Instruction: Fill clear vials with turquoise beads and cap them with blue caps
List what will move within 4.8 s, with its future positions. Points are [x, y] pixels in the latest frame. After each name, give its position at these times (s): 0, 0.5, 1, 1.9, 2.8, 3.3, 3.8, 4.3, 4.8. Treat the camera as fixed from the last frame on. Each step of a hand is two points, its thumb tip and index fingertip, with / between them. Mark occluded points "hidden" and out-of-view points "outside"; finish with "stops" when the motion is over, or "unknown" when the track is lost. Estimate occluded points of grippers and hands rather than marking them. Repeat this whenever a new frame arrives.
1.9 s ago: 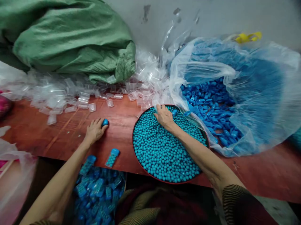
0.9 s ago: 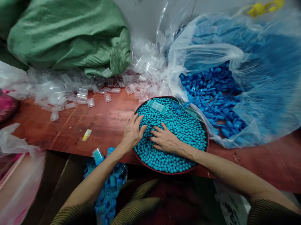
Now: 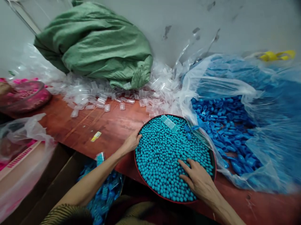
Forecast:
clear plastic vial: [169, 123] [169, 123] [169, 123] [173, 132] hidden hidden hidden hidden hidden
handful of clear plastic vials: hidden [109, 107] [127, 114] [170, 130] [172, 151] [172, 151] [172, 151] [172, 151] [166, 148]
left hand: [140, 135]/[143, 128] [116, 106]/[109, 106] unknown
right hand: [180, 171]/[177, 161] [170, 132]/[165, 129] [169, 112]/[168, 106] [176, 134]/[174, 132] [173, 140]/[171, 137] [157, 111]/[157, 107] [167, 120]/[165, 113] [176, 145]/[174, 137] [174, 149]/[171, 147]

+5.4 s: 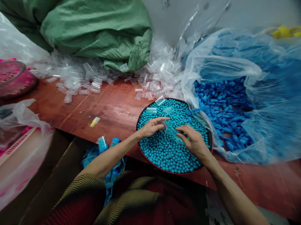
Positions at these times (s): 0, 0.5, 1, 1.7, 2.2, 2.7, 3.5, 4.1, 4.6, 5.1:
left hand: [165, 126]/[170, 119] [170, 139]/[172, 132] [162, 135]/[164, 134] [167, 138]/[171, 125] [165, 138]/[169, 133] [165, 137]/[172, 132] [170, 137]/[177, 134] [164, 137]/[168, 119] [156, 140]/[160, 125] [154, 138]/[159, 124]
right hand: [177, 133]/[174, 131] [171, 136]/[170, 136] [166, 115]/[169, 110] [175, 132]/[171, 129] [182, 135]/[181, 132] [176, 127]/[172, 124] [119, 144]/[118, 137] [185, 118]/[176, 115] [158, 117]/[156, 115] [161, 121]/[155, 117]

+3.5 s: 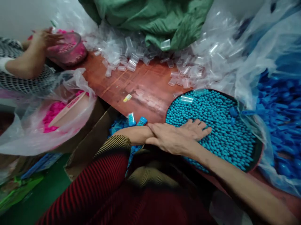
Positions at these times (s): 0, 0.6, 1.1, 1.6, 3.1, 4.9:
clear plastic vial: hidden hidden hidden hidden [184, 118] [193, 118]
left hand: [201, 133]/[209, 132] [194, 131]/[206, 113] [183, 131]/[192, 117] [181, 128]/[191, 116] [179, 125]/[186, 111] [193, 129]/[197, 108]
right hand: [150, 123]/[149, 116] [238, 116]/[222, 110] [195, 108]/[191, 105] [194, 114]/[187, 108] [211, 103]/[207, 103] [225, 113]/[223, 111]

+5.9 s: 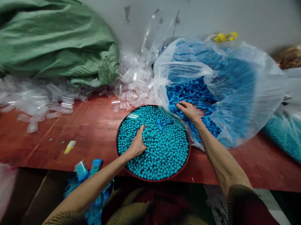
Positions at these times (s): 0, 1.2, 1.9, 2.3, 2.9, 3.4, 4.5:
clear plastic vial: [145, 134] [147, 142] [143, 142] [142, 142] [144, 146] [142, 146] [144, 155]
blue cap: hidden hidden [148, 142] [150, 140] [145, 142] [143, 141] [143, 150]
handful of blue caps: [181, 108] [161, 125] [158, 126] stops
left hand: [148, 144]/[143, 124] [150, 144]/[151, 139] [147, 143]/[148, 140] [145, 141]/[147, 139] [149, 146]/[150, 135] [148, 143]/[149, 137] [149, 151]/[151, 146]
right hand: [175, 104]/[174, 105] [166, 128]/[166, 128] [152, 138]/[147, 136] [156, 139]/[153, 137] [150, 142]/[151, 145] [151, 147]/[148, 143] [139, 164]/[143, 139]

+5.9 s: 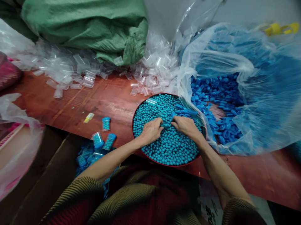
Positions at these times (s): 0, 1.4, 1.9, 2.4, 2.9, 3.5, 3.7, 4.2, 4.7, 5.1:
clear plastic vial: [164, 125] [161, 127] [161, 129] [162, 131] [164, 131] [166, 135] [166, 135] [116, 123] [114, 122] [114, 122]
blue cap: [173, 120] [164, 122] [162, 125] [164, 126] [165, 126] [165, 127] [165, 128] [117, 120] [113, 116] [113, 116]
left hand: [162, 128]/[162, 125] [163, 125]/[164, 118] [165, 127]/[165, 122] [166, 127]/[166, 122] [167, 129]/[165, 122] [170, 129]/[168, 126] [169, 129]/[169, 126] [119, 120]/[115, 111] [162, 124]/[162, 120] [161, 124]/[162, 122]
right hand: [173, 123]/[174, 124] [170, 126]/[166, 120] [170, 131]/[163, 126] [171, 131]/[164, 128] [170, 126]/[168, 125] [159, 140]/[165, 123] [157, 140]/[165, 121] [165, 122]/[166, 117] [181, 117]/[181, 116] [182, 118]/[181, 116]

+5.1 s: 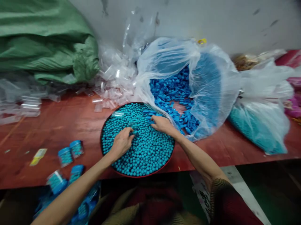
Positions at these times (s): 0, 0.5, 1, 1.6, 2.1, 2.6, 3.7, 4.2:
clear plastic vial: [133, 133] [135, 134] [134, 133] [134, 133] [134, 133] [136, 134] [136, 140] [137, 142]
blue cap: hidden hidden hidden [149, 124] [147, 127] [139, 129] [137, 136] [136, 135]
left hand: [133, 135]/[134, 132] [136, 135]/[137, 131] [135, 135]/[136, 132] [136, 136]/[137, 133] [136, 136]/[137, 132] [137, 136]/[138, 129] [138, 139]/[138, 133] [138, 141]/[137, 129]
right hand: [152, 123]/[151, 121] [157, 124]/[148, 123] [153, 132]/[146, 134] [148, 128]/[148, 122] [148, 131]/[144, 127] [146, 132]/[140, 130] [143, 136]/[141, 128] [133, 152]/[135, 131]

